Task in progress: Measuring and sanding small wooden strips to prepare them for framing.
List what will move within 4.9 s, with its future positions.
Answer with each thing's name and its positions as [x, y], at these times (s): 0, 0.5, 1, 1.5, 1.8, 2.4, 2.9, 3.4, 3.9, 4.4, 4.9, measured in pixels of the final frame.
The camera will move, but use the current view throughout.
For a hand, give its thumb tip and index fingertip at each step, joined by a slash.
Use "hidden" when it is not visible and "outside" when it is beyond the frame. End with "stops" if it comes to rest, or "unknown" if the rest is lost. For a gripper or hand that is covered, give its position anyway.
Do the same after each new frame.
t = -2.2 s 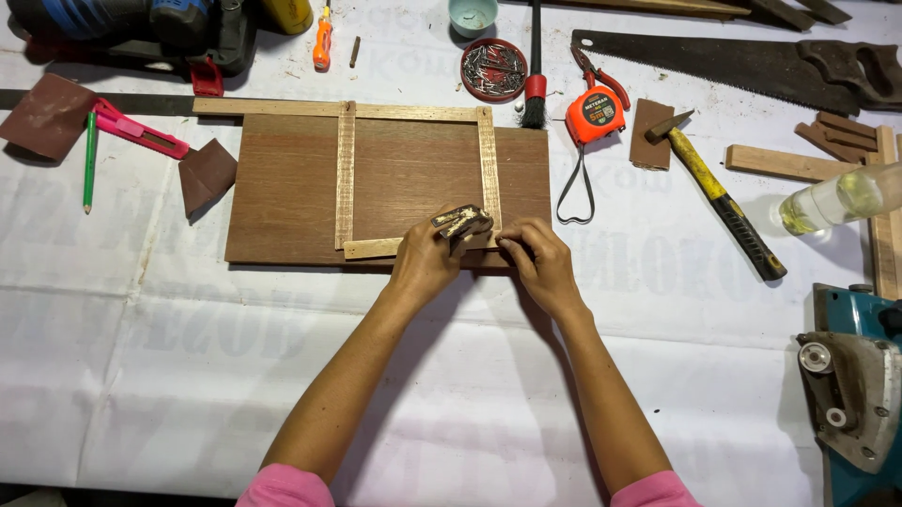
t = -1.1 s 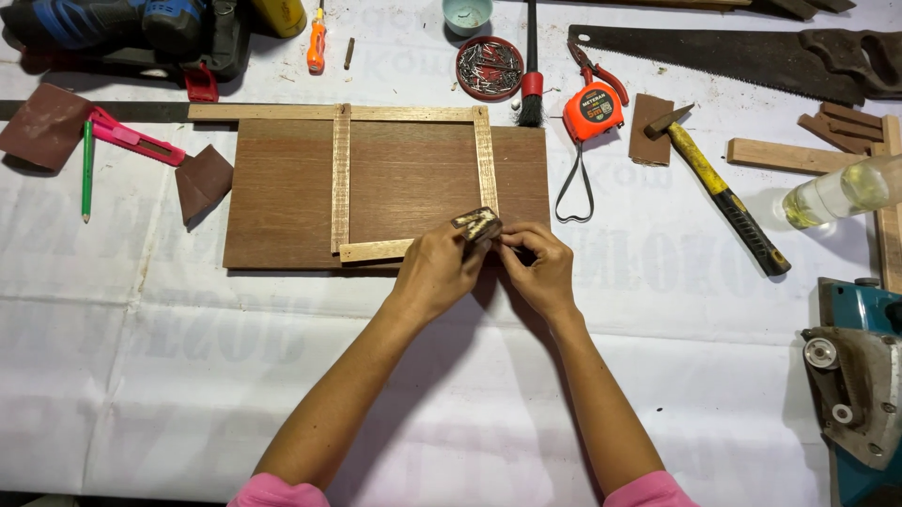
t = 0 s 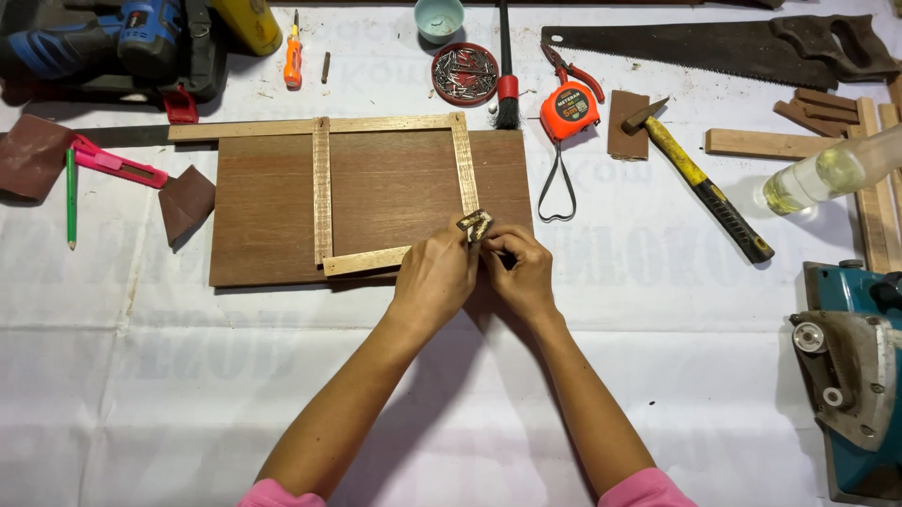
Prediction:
claw hammer with dark handle: [474, 227] [478, 228] [463, 224] [442, 232] [445, 233] [442, 229] [469, 232] [466, 229] [445, 225] [444, 231] [485, 234]
left hand: [475, 234]/[464, 229] [474, 237]/[463, 236] [466, 244]/[459, 234] [429, 245]/[431, 236] [430, 247]/[432, 235] [429, 249]/[434, 234] [463, 249]/[460, 238] [465, 244]/[457, 236] [447, 252]/[440, 233] [448, 256]/[443, 236] [490, 251]/[476, 229]
right hand: [485, 249]/[484, 246] [490, 243]/[488, 237] [488, 243]/[485, 240] [485, 248]/[483, 231] [481, 249]/[478, 226] [480, 252]/[479, 228] [488, 249]/[485, 232] [484, 249]/[484, 231] [475, 253]/[476, 231] [473, 253]/[475, 232] [502, 249]/[504, 212]

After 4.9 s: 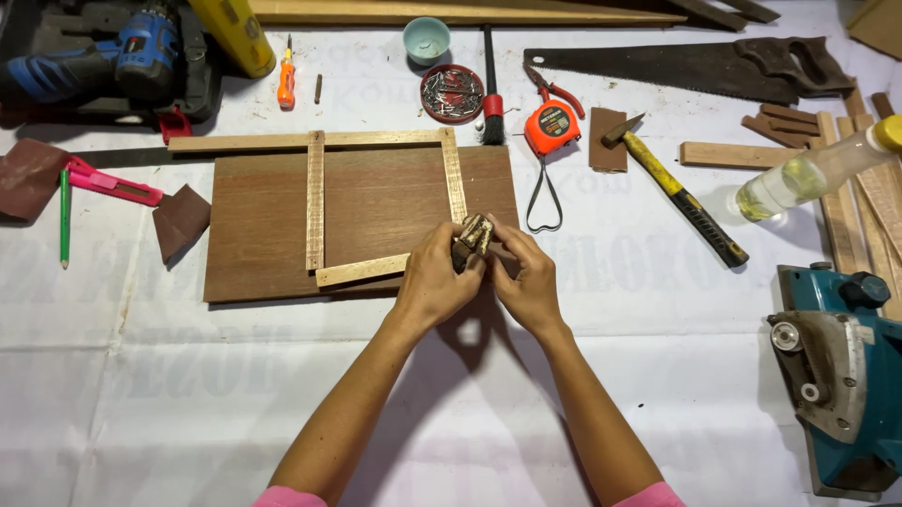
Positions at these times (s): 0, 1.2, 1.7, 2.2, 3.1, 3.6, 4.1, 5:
claw hammer with dark handle: [472, 239] [619, 158] [614, 167] [619, 166] [607, 169] stops
left hand: [479, 256]/[464, 236] [615, 183]/[612, 160] [611, 186]/[608, 169] [613, 210]/[621, 177] [635, 303]/[661, 273] [821, 305]/[862, 273] outside [889, 248]/outside
right hand: [490, 255]/[490, 219] [637, 183]/[650, 158] [629, 191]/[642, 166] [619, 215]/[628, 186] [636, 314]/[661, 275] [814, 319]/[854, 279] outside outside

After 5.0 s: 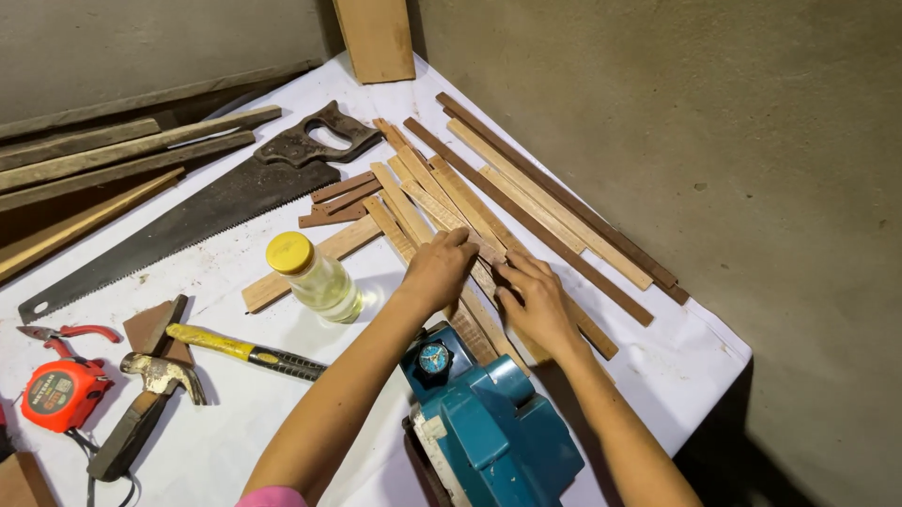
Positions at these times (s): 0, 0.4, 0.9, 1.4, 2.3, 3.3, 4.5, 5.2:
short pale wooden strip: [451, 221] [451, 222] [462, 243] [455, 220] [458, 223] [494, 281] [297, 472] outside
left hand: [456, 290]/[472, 252] [466, 254]/[474, 241] [448, 245]/[466, 227] [470, 256]/[477, 248] [484, 274]/[490, 265] [447, 316]/[447, 297] outside outside
right hand: [501, 291]/[498, 263] [506, 281]/[517, 253] [514, 266]/[519, 254] [523, 271]/[520, 264] [520, 288]/[520, 284] [475, 317]/[460, 290] outside outside

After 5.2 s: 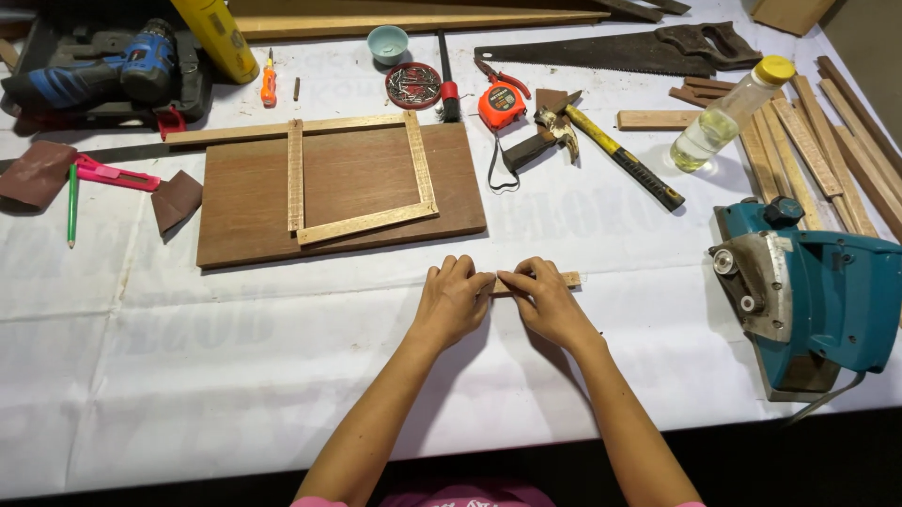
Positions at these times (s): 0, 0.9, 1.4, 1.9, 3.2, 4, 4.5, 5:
folded reddish-brown sandpaper: [35, 173] [35, 173] [35, 173] [35, 173] [34, 154] [56, 143] [164, 170] [282, 189]
left hand: [488, 292]/[490, 283] [422, 296]/[417, 278] [331, 304]/[323, 290] [168, 288]/[163, 273] [37, 177]/[2, 144] [69, 169]/[25, 122] [176, 199]/[142, 149] [277, 210]/[266, 174]
right hand: [514, 297]/[497, 276] [432, 300]/[420, 270] [343, 307]/[320, 281] [182, 294]/[145, 266] [69, 180]/[43, 132] [95, 166]/[51, 109] [195, 194]/[164, 134] [305, 219]/[292, 154]

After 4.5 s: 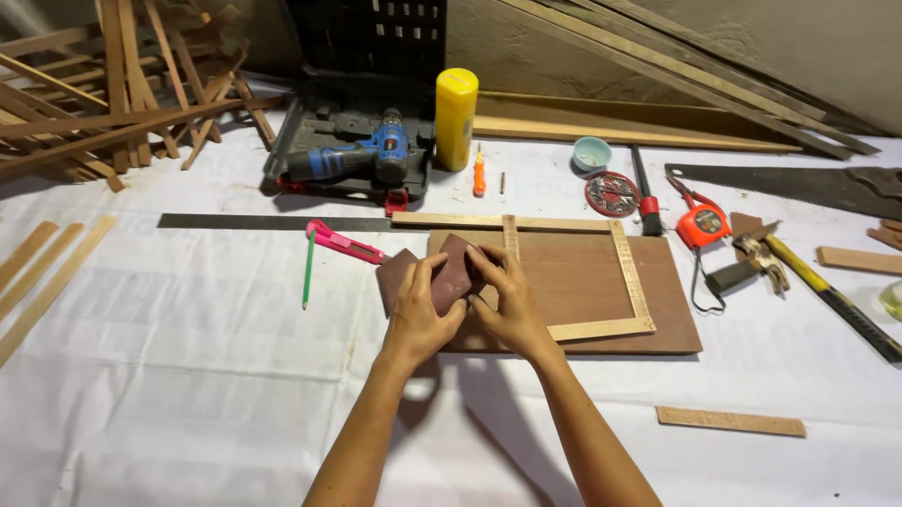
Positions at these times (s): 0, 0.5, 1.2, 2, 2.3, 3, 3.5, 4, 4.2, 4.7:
short pale wooden strip: [730, 421] [730, 421] [730, 421] [716, 390] [728, 373] [743, 368] [752, 360] [740, 364] stops
folded reddish-brown sandpaper: [454, 275] [563, 306] [703, 359] [766, 384] [770, 365] [758, 352] [748, 360] [791, 334] [753, 354] [797, 339]
left hand: [459, 301]/[442, 255] [556, 326]/[545, 289] [682, 368]/[673, 337] [722, 394]/[729, 383] [752, 381]/[751, 370] [738, 378]/[736, 379] [735, 378]/[735, 380] [734, 376]/[731, 381] [735, 375]/[736, 377] [728, 375]/[729, 380]
right hand: [473, 298]/[469, 246] [578, 337]/[589, 280] [706, 378]/[762, 339] [786, 391]/[799, 353] [793, 376]/[792, 333] [750, 386]/[753, 354] [744, 395]/[743, 364] [784, 363]/[784, 337] [749, 387]/[750, 357] [792, 368]/[790, 343]

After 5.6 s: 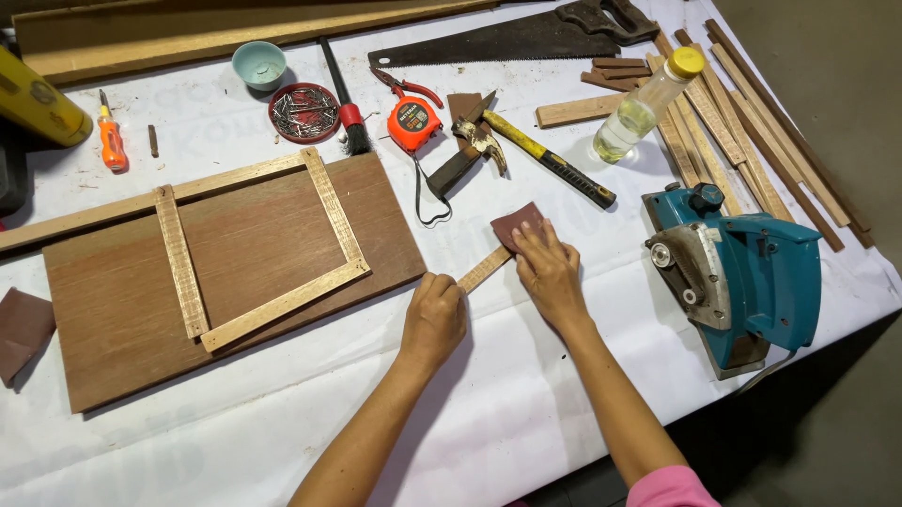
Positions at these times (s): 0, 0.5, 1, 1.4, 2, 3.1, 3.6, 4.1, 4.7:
folded reddish-brown sandpaper: [520, 230] [483, 265] [520, 240] [486, 262] [475, 271] [503, 248] [477, 273] [534, 231] [515, 244]
right hand: [518, 259]/[515, 234] [486, 299]/[480, 273] [518, 268]/[515, 242] [488, 296]/[484, 269] [474, 306]/[468, 278] [504, 281]/[500, 255] [477, 306]/[471, 277] [530, 259]/[528, 235] [512, 274]/[510, 249]

